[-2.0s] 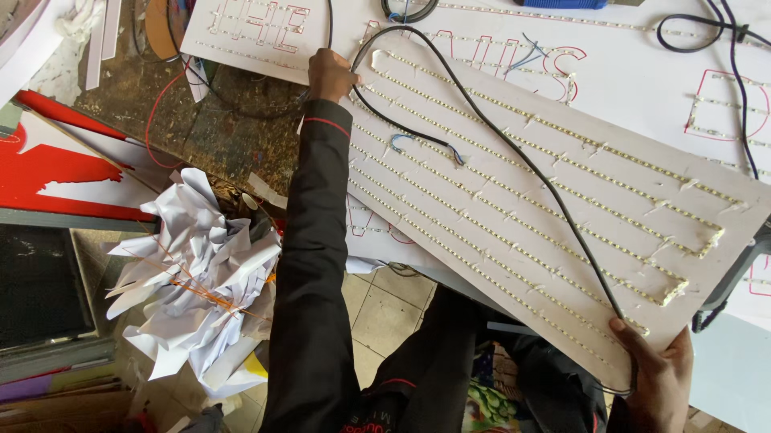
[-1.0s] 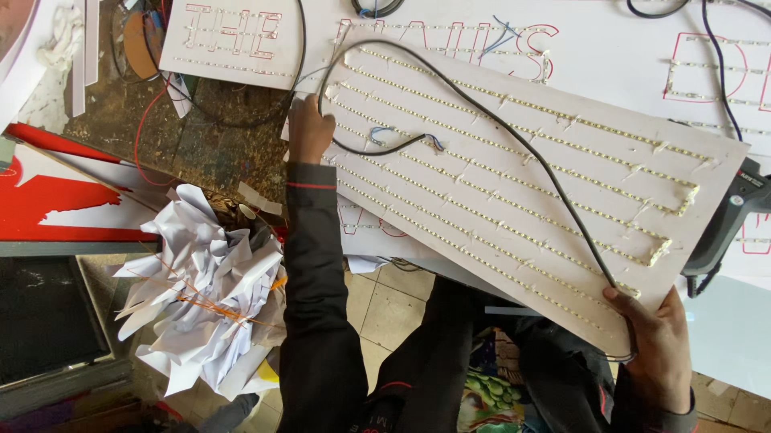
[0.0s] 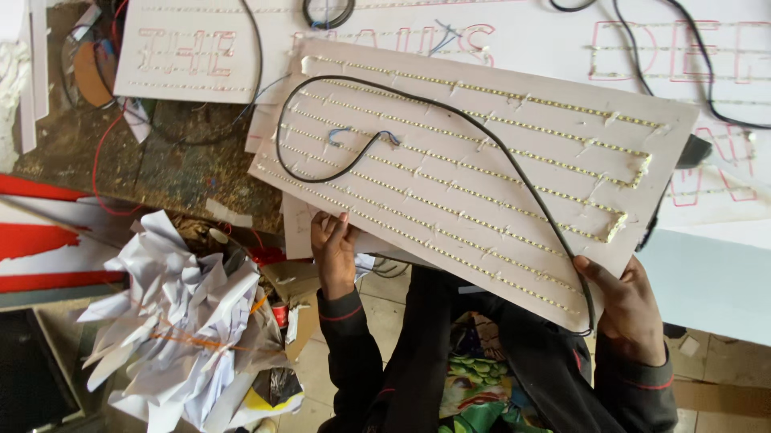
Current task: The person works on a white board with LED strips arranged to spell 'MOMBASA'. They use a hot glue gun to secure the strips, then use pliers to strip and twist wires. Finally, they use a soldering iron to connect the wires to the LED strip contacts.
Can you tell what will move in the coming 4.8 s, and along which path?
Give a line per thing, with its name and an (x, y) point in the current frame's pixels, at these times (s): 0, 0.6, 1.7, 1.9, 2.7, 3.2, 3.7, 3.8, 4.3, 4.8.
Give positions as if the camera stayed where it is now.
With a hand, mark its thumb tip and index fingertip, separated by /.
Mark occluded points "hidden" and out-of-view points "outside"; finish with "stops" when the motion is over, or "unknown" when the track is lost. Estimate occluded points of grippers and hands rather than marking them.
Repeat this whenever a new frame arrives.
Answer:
white LED strip panel with black cable: (476, 168) (600, 122) outside outside outside outside outside outside outside outside
left hand: (343, 218)/(328, 214) (509, 171)/(472, 122) outside outside (770, 180)/outside (750, 175)/(738, 170) (765, 178)/(744, 174) (763, 177)/(745, 175) (737, 180)/(729, 179) (723, 188)/(718, 186)
right hand: (577, 260)/(575, 228) (664, 303)/(674, 289) outside outside outside outside outside outside outside outside

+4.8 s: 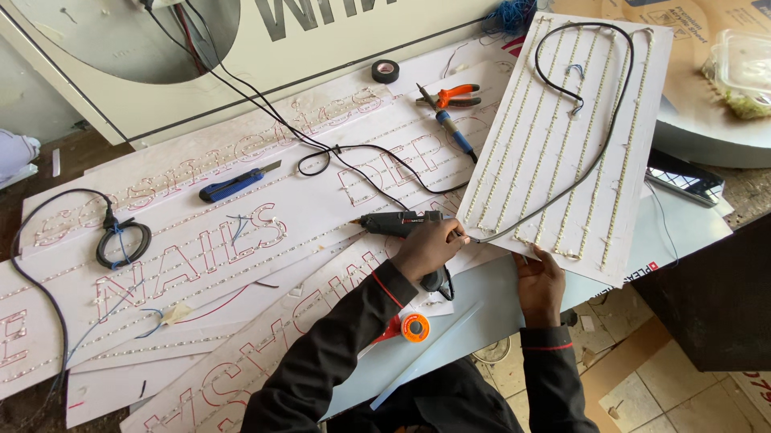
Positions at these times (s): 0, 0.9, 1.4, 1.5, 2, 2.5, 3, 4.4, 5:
white LED strip panel with black cable: (569, 141) (569, 141) (568, 142) (568, 142) (567, 142) (572, 146) (603, 87) hidden hidden
red battery pack: (388, 328) (388, 328) (388, 328) (388, 328) (388, 328) (388, 328) hidden (355, 314) (367, 322)
left hand: (464, 241)/(464, 239) (457, 241)/(458, 240) (459, 240)/(461, 240) (460, 243)/(462, 242) (464, 250)/(466, 248) (474, 238)/(477, 236) (460, 283)/(456, 264) (382, 348)/(344, 299) (384, 347)/(359, 316)
right hand: (534, 250)/(536, 242) (537, 248)/(536, 241) (534, 247)/(534, 242) (532, 246)/(533, 242) (534, 248)/(534, 243) (537, 257)/(534, 254) (584, 151)/(575, 146) (387, 327)/(388, 293) (403, 337)/(381, 308)

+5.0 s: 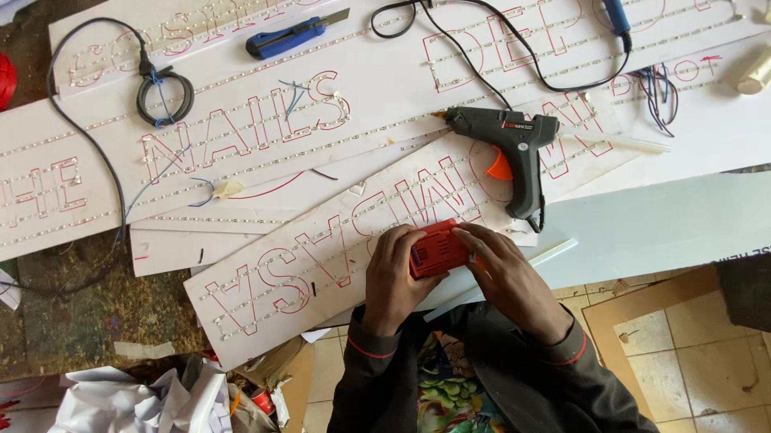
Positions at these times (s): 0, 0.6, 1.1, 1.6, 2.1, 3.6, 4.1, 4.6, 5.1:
red battery pack: (438, 249) (440, 275) (442, 264) (521, 214) (674, 220) (650, 212) stops
orange solder spool: (486, 269) (485, 280) (484, 305) (527, 273) (622, 258) (601, 231) (601, 231) (601, 231) hidden
black hot glue gun with orange trigger: (512, 141) (512, 141) (512, 141) (512, 141) (512, 141) (512, 141) (506, 141) (529, 106) (562, 178)
translucent glue stick: (506, 278) (506, 278) (506, 278) (517, 263) (528, 249) (511, 258) (494, 268) stops
left hand: (445, 270)/(424, 235) (447, 296)/(432, 256) (456, 293)/(434, 244) (504, 288)/(474, 240) (482, 267)/(498, 256) (473, 280)/(483, 271) (477, 281)/(482, 267) (473, 285)/(467, 264) (439, 288)/(442, 278)
right hand: (469, 265)/(452, 231) (486, 251)/(475, 230) (456, 272)/(440, 275) (547, 216)/(508, 239) (679, 233)/(642, 220) (530, 241)/(540, 221) (508, 196)/(540, 158) (551, 182)/(567, 137) (554, 196)/(566, 149)

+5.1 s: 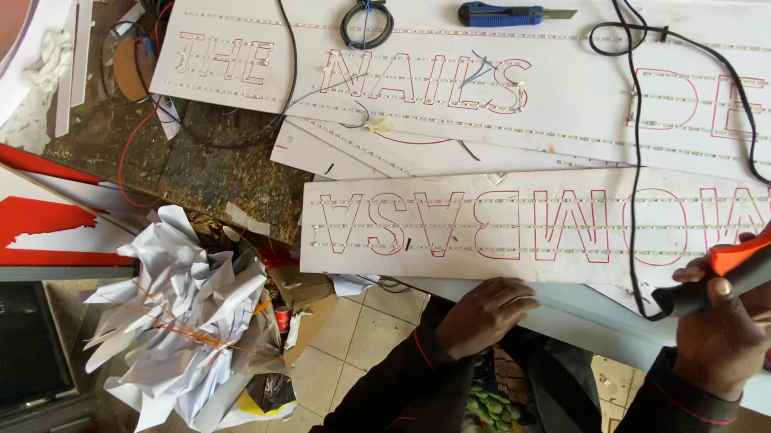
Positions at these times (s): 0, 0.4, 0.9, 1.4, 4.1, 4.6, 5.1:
white MOMBASA sign board: (548, 225) (548, 225) (548, 225) (540, 232) (416, 97) (452, 211) (463, 208)
black hot glue gun with orange trigger: (741, 271) (744, 313) outside outside hidden hidden (692, 155)
translucent glue stick: (581, 319) (581, 319) hidden hidden hidden hidden (627, 205)
left hand: (526, 310)/(537, 302) (550, 311)/(570, 305) (545, 320)/(548, 305) (524, 296)/(546, 291) (371, 137)/(360, 116) (414, 238)/(410, 225) (446, 243)/(442, 228)
right hand: (717, 285)/(757, 246) outside (741, 293)/(766, 285) outside unknown

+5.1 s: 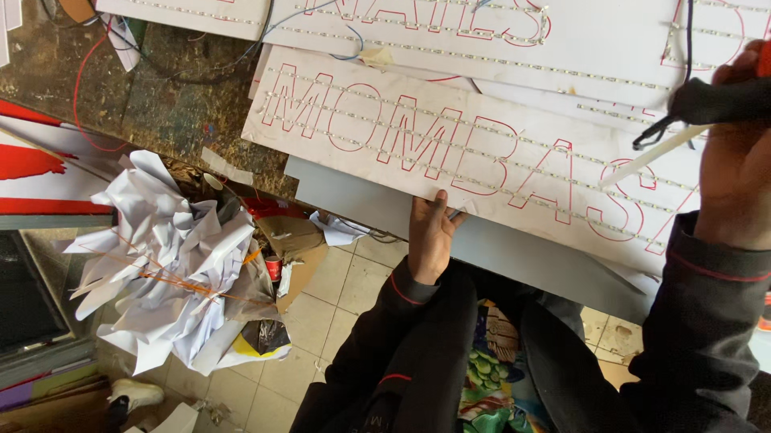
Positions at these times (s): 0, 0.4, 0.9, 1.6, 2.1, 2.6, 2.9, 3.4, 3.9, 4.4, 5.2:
white MOMBASA sign board: (464, 156) (502, 181) (522, 190) stops
black hot glue gun with orange trigger: (735, 96) (741, 75) outside outside (757, 1) outside stops
translucent glue stick: (653, 154) (603, 166) (641, 179) (669, 95) (646, 43) stops
bunch of short blue and dark wires: outside outside outside outside outside outside outside outside outside outside (614, 155)
left hand: (444, 195)/(440, 178) (472, 224)/(459, 191) (514, 236)/(524, 240) outside outside outside (548, 118)/(563, 111) (520, 261)/(547, 199) (522, 258)/(543, 194) (526, 258)/(545, 192) (600, 196)/(586, 164)
right hand: outside/(763, 40) (689, 90)/(691, 81) (733, 119)/(735, 69) outside outside/(669, 10) (644, 29)/(628, 32) (595, 157)/(586, 145) outside outside outside (596, 181)/(601, 175)

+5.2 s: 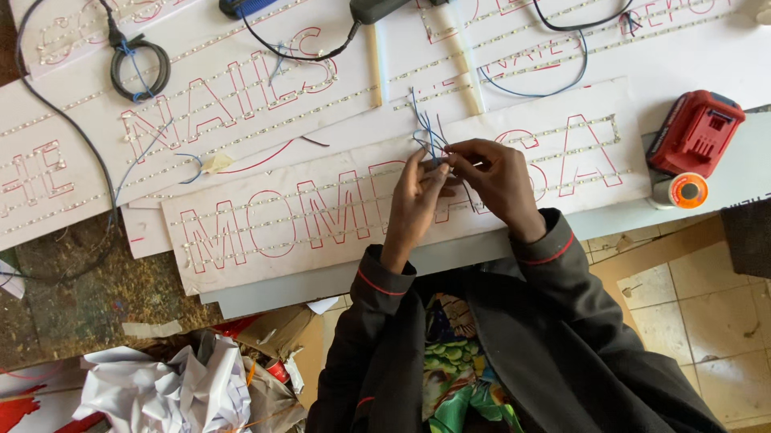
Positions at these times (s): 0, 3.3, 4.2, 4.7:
black hot glue gun with orange trigger: (392, 5) (341, 40) (337, 64) (337, 64)
bunch of short blue and dark wires: (430, 138) (410, 149) stops
blue-handled soldering iron: hidden hidden (68, 345) (97, 309)
left hand: (452, 168)/(434, 145) (370, 44)/(341, 23) (180, 261)/(186, 247) (151, 250)/(159, 239)

